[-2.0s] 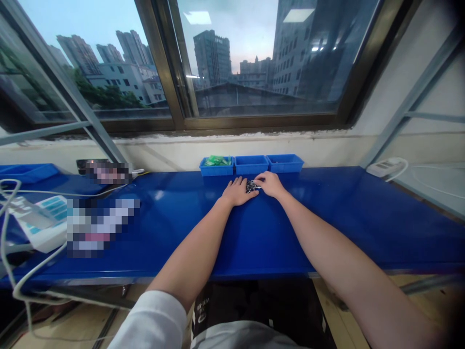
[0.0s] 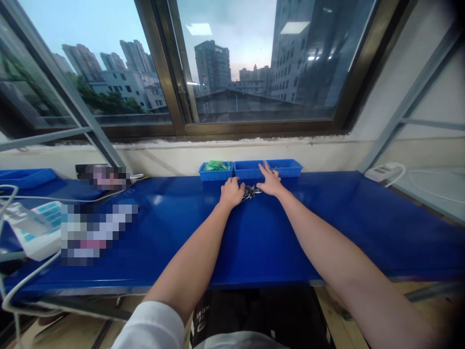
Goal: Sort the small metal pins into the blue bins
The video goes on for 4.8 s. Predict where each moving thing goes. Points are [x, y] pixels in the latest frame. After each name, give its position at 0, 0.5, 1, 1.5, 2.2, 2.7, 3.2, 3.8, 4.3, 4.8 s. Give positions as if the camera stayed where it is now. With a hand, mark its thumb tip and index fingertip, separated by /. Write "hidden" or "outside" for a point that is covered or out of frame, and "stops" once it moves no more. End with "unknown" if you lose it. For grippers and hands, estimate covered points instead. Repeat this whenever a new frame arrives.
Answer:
small metal pin: hidden hidden [251, 187] [250, 184] [248, 182] [254, 177] hidden hidden hidden hidden
left hand: [243, 184]/[240, 179] [252, 191]/[246, 184] [258, 199]/[248, 185] [251, 186]/[250, 185] [246, 181]/[247, 185] [245, 179]/[244, 178] [248, 183]/[243, 177] [248, 185]/[245, 179] [241, 182]/[239, 179] [257, 198]/[248, 185]
right hand: [258, 185]/[258, 165] [255, 188]/[254, 185] [253, 187]/[250, 187] [254, 181]/[250, 183] [251, 184]/[250, 182] [257, 177]/[257, 175] [256, 180]/[258, 167] [254, 182]/[259, 166] [257, 182]/[258, 176] [252, 189]/[252, 189]

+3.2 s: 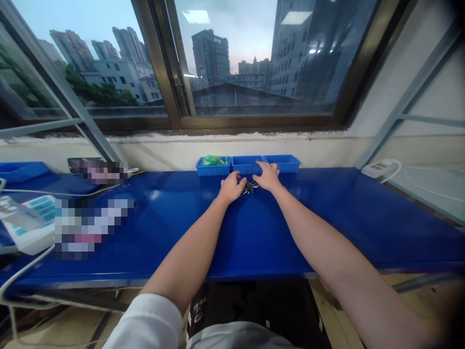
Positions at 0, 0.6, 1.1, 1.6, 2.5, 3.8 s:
small metal pin: hidden hidden hidden [250, 182] [248, 176] [254, 168]
left hand: [245, 179]/[241, 172] [246, 180]/[243, 174] [239, 178]/[237, 175] [254, 193]/[246, 180] [249, 180]/[246, 178] [235, 175]/[235, 172]
right hand: [253, 176]/[256, 162] [252, 177]/[257, 161] [254, 177]/[255, 171] [250, 184]/[249, 184] [249, 177]/[248, 178] [259, 172]/[256, 170]

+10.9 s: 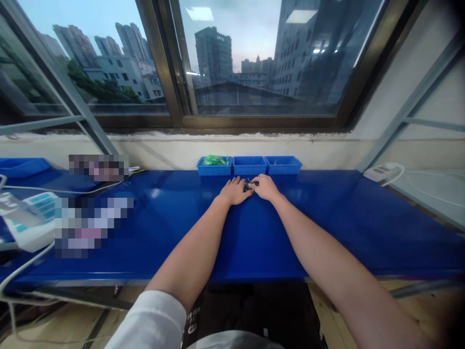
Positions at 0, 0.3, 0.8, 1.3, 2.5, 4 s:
left hand: [254, 191]/[246, 180] [254, 191]/[246, 180] [247, 181]/[251, 174] [245, 176]/[248, 175] [240, 179]/[243, 176] [244, 182]/[246, 179]
right hand: [250, 184]/[249, 183] [250, 183]/[249, 182] [249, 178]/[248, 177] [252, 173]/[255, 175] [258, 205]/[258, 202] [272, 202]/[271, 200]

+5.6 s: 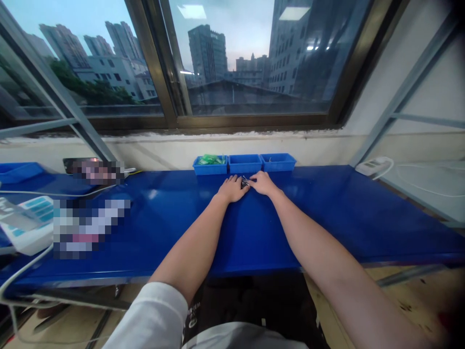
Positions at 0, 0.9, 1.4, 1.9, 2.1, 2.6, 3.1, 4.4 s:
small metal pin: hidden hidden hidden hidden hidden [249, 182] [249, 182] [267, 161]
left hand: [250, 187]/[243, 179] [246, 178]/[247, 181] [244, 175]/[244, 173] [233, 176]/[233, 172] [241, 179]/[238, 173] [253, 190]/[246, 178] [254, 190]/[246, 177] [237, 176]/[236, 172]

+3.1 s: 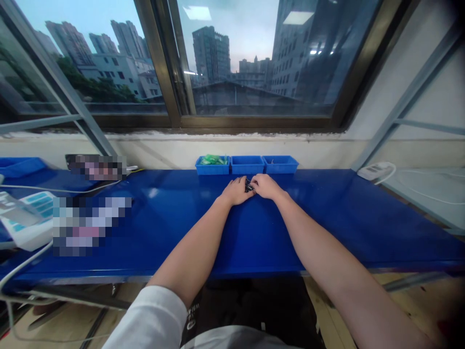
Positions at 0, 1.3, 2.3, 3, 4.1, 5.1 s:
small metal pin: [250, 183] [269, 163] hidden hidden hidden hidden
small metal pin: hidden hidden [249, 182] [249, 177] [252, 172] hidden
left hand: [255, 192]/[248, 178] [238, 177]/[238, 173] [244, 183]/[243, 183] [245, 179]/[247, 177] [235, 175]/[238, 171] [250, 183]/[242, 182]
right hand: [252, 182]/[251, 186] [269, 171]/[271, 163] [250, 186]/[250, 187] [252, 173]/[252, 181] [257, 173]/[256, 170] [251, 185]/[250, 180]

